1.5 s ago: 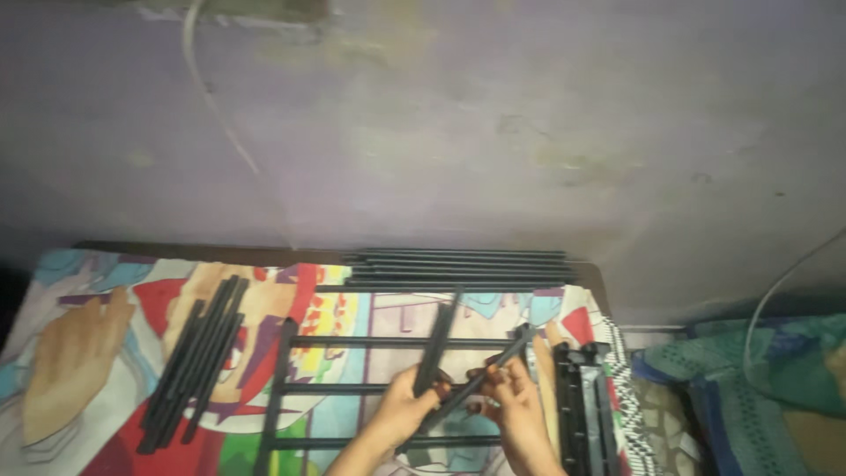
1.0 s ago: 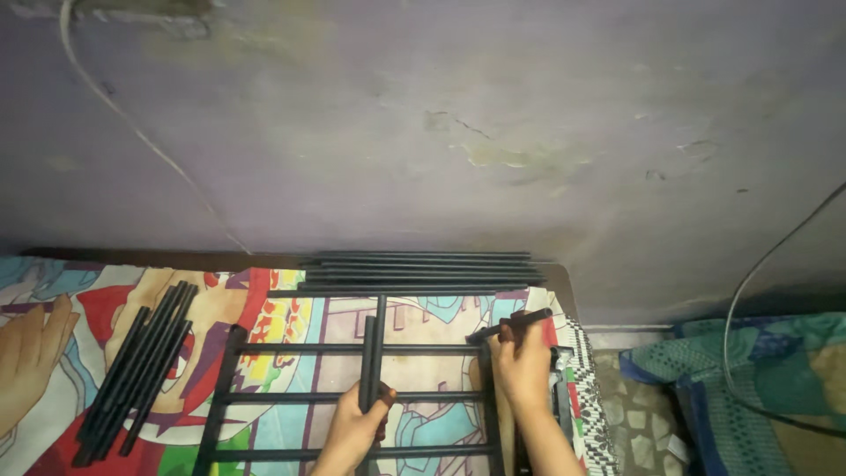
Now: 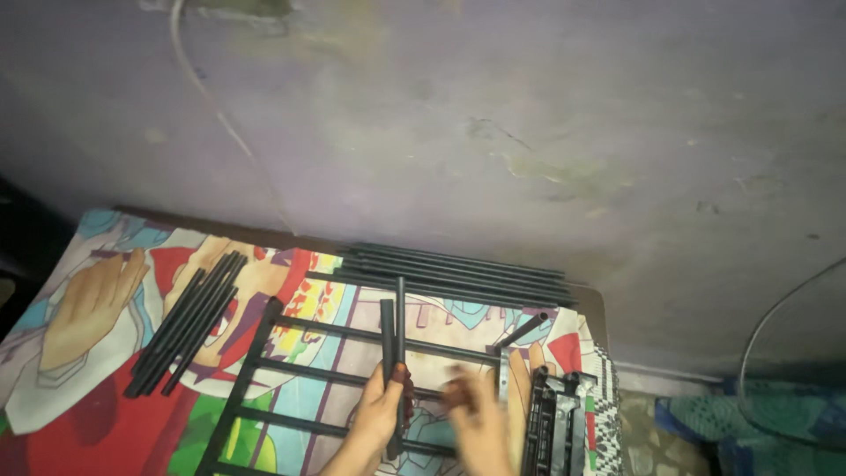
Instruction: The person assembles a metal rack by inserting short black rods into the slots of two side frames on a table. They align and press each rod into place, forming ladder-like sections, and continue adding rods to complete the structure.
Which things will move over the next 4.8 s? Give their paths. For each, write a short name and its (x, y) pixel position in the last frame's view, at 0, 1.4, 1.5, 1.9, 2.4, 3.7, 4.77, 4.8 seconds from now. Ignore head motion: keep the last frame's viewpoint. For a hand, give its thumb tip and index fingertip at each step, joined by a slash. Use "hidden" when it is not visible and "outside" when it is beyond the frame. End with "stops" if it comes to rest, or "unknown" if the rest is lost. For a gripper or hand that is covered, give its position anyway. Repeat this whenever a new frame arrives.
short black rod: (389, 344) (264, 261) (249, 264) (248, 274) (253, 239) stops
short black rod: (400, 325) (224, 311) (228, 308) (217, 309) (244, 317) outside outside outside
short black rod: hidden (207, 314) (209, 313) (197, 315) (223, 323) (467, 430) (434, 448) (434, 448)
left hand: (403, 365)/(411, 370) (244, 338)/(252, 333) (246, 338)/(253, 335) (239, 339)/(246, 335) (263, 345)/(278, 338) (469, 448)/(471, 457) (410, 454)/(412, 445) (410, 454)/(412, 445)
right hand: (450, 399)/(464, 364) (279, 292)/(280, 275) (274, 291)/(274, 265) (274, 292)/(268, 270) (285, 369)/(283, 346) outside outside outside

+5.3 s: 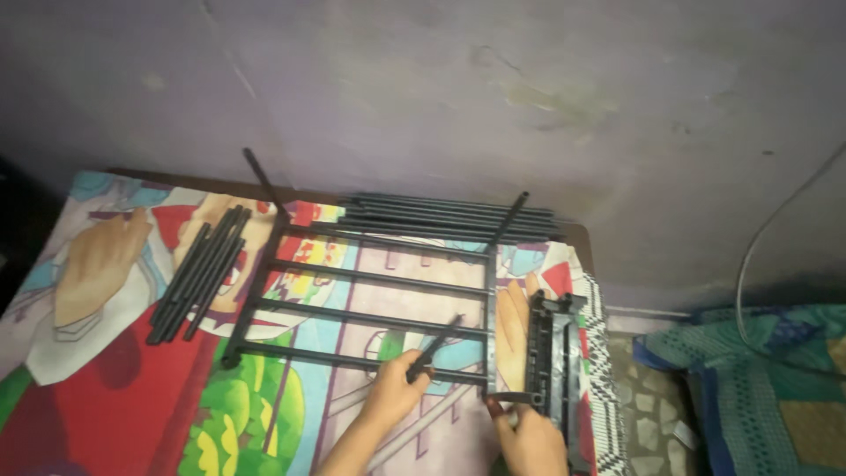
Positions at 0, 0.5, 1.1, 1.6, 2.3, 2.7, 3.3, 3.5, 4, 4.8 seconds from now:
short black rod: (434, 348) (178, 296) (150, 327) (178, 344) (188, 354) (199, 356) stops
left hand: (418, 374)/(424, 365) (236, 335)/(233, 309) (221, 361)/(211, 329) (229, 363)/(235, 347) (228, 359)/(221, 348) (352, 374)/(322, 362) (451, 399)/(440, 377) (452, 402)/(445, 380) (441, 405)/(440, 386) (318, 368)/(318, 362)
right hand: (487, 409)/(505, 413) (355, 384)/(363, 363) (341, 375)/(342, 341) (342, 374)/(344, 341) (368, 369)/(378, 343) (569, 365)/(570, 353) (535, 414)/(554, 379) (532, 411)/(557, 376) (547, 401)/(567, 376) (516, 360)/(506, 348)

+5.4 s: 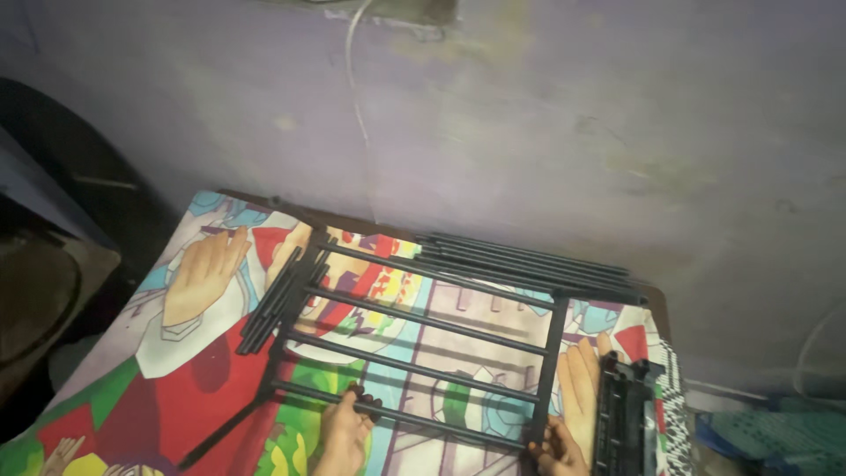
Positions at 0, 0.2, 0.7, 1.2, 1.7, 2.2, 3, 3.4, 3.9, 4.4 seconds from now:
black ladder-like rack section: (423, 344) (358, 331) (232, 338) (245, 346) stops
black plastic side frame: hidden hidden hidden hidden hidden (597, 445) (501, 394) (422, 349) (409, 347) (428, 352)
long black rod: hidden hidden hidden hidden hidden hidden hidden hidden (525, 314) (575, 366)
left hand: (352, 389)/(358, 386) (295, 386)/(300, 384) (219, 402)/(221, 393) (247, 371)/(209, 363) (452, 360)/(438, 329) (547, 442)/(535, 417) (475, 380)/(501, 392) (414, 363)/(425, 357) (407, 362)/(412, 353) (421, 348)/(433, 344)
right hand: (532, 447)/(534, 399) (481, 427)/(487, 387) (328, 429)/(337, 397) (419, 417)/(420, 394) (594, 458)/(620, 432) (588, 460)/(608, 435) (525, 408)/(524, 367) (509, 308)/(517, 273) (519, 312)/(512, 295) (557, 378)/(535, 338)

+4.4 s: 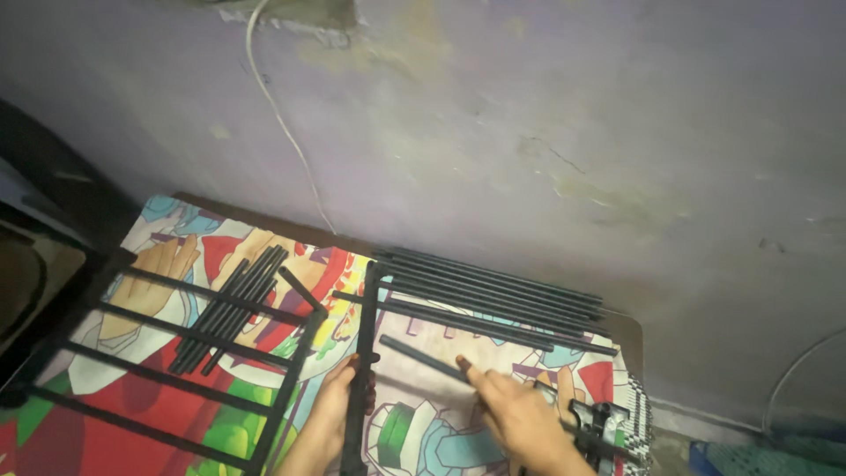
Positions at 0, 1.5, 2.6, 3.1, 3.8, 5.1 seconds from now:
black plastic side frame: (362, 370) (359, 355) (335, 366) (344, 368) (358, 376) (358, 376)
long black rod: (509, 399) (496, 437) (483, 420) (480, 448) (485, 467) (388, 453)
long black rod: (443, 320) (443, 320) (461, 334) (492, 372) (518, 414) (475, 424)
long black rod: (500, 319) (500, 319) (500, 319) (500, 319) (500, 319) (501, 346)
left hand: (354, 366)/(369, 362) (351, 360)/(358, 376) (339, 368)/(343, 385) (343, 368)/(347, 398) (368, 382)/(365, 400) (361, 355)/(371, 379)
right hand: (489, 410)/(468, 365) (441, 426)/(422, 417) (432, 340)/(422, 319) (455, 383)/(426, 352) (452, 403)/(431, 374) (437, 350)/(429, 333)

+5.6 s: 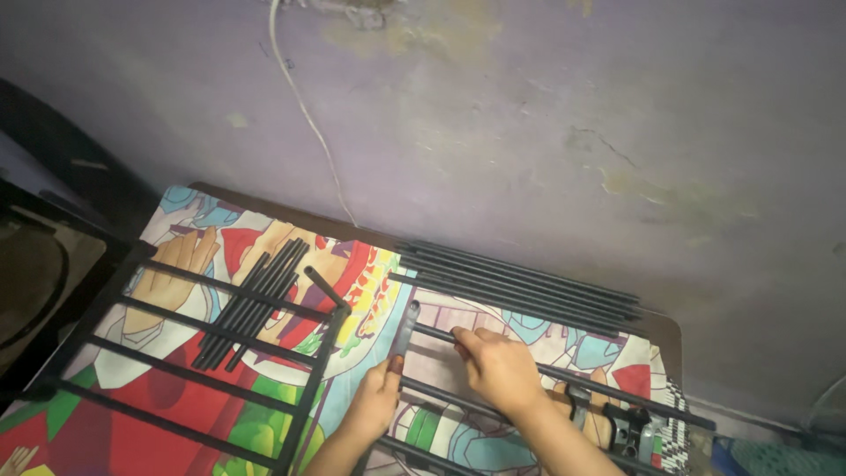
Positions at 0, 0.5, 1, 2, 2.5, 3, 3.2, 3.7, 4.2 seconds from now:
black plastic side frame: (394, 370) (392, 372) (383, 353) (362, 392) (363, 419) (372, 419) (373, 413) (336, 437) (327, 437)
black plastic side frame: (576, 416) (576, 416) (576, 416) (576, 416) (576, 416) (576, 416) (576, 416) (569, 474) outside
long black rod: (436, 461) (433, 455) (461, 441) (523, 410) (576, 380) (561, 403) (553, 401) (463, 415) (471, 439)
long black rod: (522, 423) (532, 420) (514, 393) (523, 356) (557, 325) (547, 350) (544, 345) (458, 364) (468, 379)
long black rod: (560, 376) (546, 365) (517, 347) (520, 305) (542, 270) (534, 289) (536, 282) (451, 314) (464, 324)
long black rod: (502, 305) (502, 305) (510, 309) (537, 449) outside outside outside outside outside
left hand: (397, 358)/(405, 378) (388, 359)/(398, 377) (378, 356)/(379, 361) (366, 373)/(374, 396) (363, 372)/(378, 406) (374, 376)/(389, 397) (367, 378)/(383, 392) (319, 425)/(335, 452) (307, 427)/(326, 466)
right hand: (465, 352)/(456, 335) (474, 326)/(466, 315) (477, 312)/(474, 297) (483, 463)/(451, 430) outside/(453, 465) outside/(453, 469) outside/(455, 473) outside outside/(619, 460)

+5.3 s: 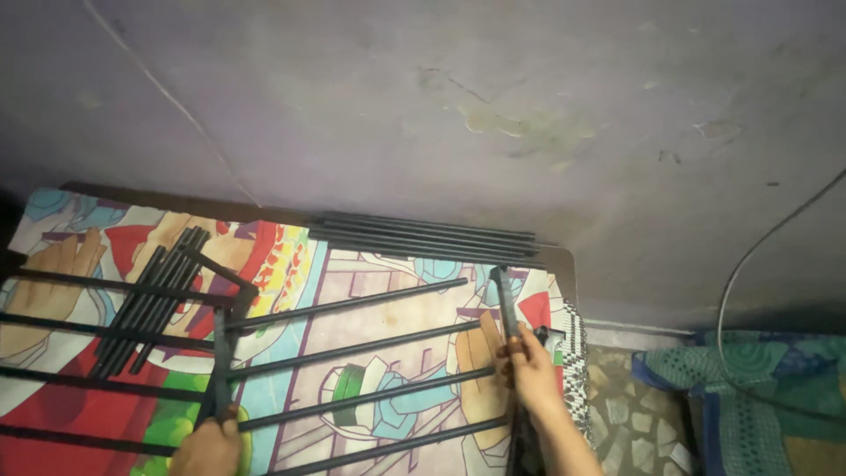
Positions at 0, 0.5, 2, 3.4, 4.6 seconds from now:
black plastic side frame: (221, 401) (236, 366) (236, 366) (222, 364) (253, 375)
black plastic side frame: (513, 357) (501, 340) hidden (531, 394) (525, 390)
long black rod: (370, 398) (378, 397) (378, 397) (409, 429) (369, 434)
long black rod: (357, 349) (357, 346) (357, 346) (368, 387) (376, 379)
long black rod: (350, 303) (355, 301) (355, 297) (367, 334) (383, 325)
long black rod: (390, 447) (475, 409) (475, 409) hidden hidden
bunch of black plastic side frames: (542, 390) (542, 390) (489, 308) (406, 250) (406, 250)
left hand: (235, 409)/(221, 424) (412, 313)/(403, 300) (460, 320)/(470, 324) (478, 346)/(492, 333) (474, 342)/(485, 335)
right hand: (514, 346)/(514, 326) (497, 327)/(493, 307) (484, 328)/(477, 288) (532, 375)/(519, 358) (516, 366)/(520, 349)

